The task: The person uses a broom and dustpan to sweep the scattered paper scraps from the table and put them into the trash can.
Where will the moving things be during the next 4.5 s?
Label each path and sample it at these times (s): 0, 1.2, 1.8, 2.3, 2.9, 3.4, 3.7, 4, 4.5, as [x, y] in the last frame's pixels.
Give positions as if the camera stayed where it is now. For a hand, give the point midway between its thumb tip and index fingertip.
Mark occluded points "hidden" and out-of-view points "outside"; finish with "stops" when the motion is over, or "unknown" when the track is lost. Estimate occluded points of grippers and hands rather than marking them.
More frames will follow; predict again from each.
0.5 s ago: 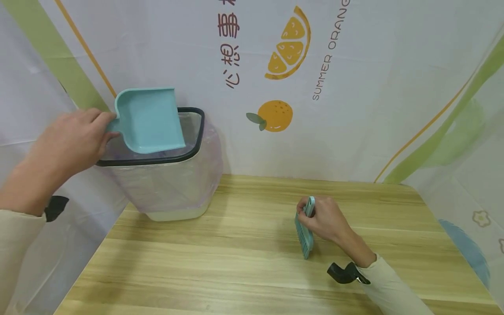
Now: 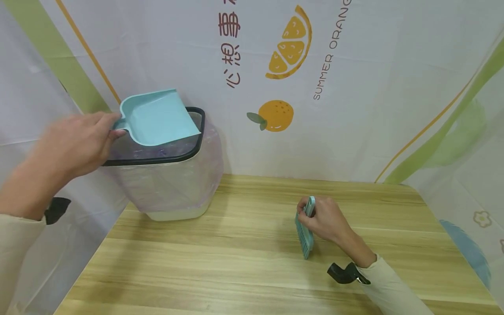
light blue dustpan: [157, 118] [229, 162] [252, 207] [261, 220] [265, 231] [268, 233] stops
small light blue hand broom: [305, 227] [306, 228] [306, 228] [306, 228] [306, 228] [306, 219] [301, 215] [283, 229] [279, 234]
left hand: [111, 132] [185, 169] [218, 203] [227, 217] [234, 228] [239, 229] [240, 229] stops
right hand: [297, 215] [298, 215] [297, 214] [298, 215] [298, 215] [298, 214] [293, 221] [287, 244] [273, 253]

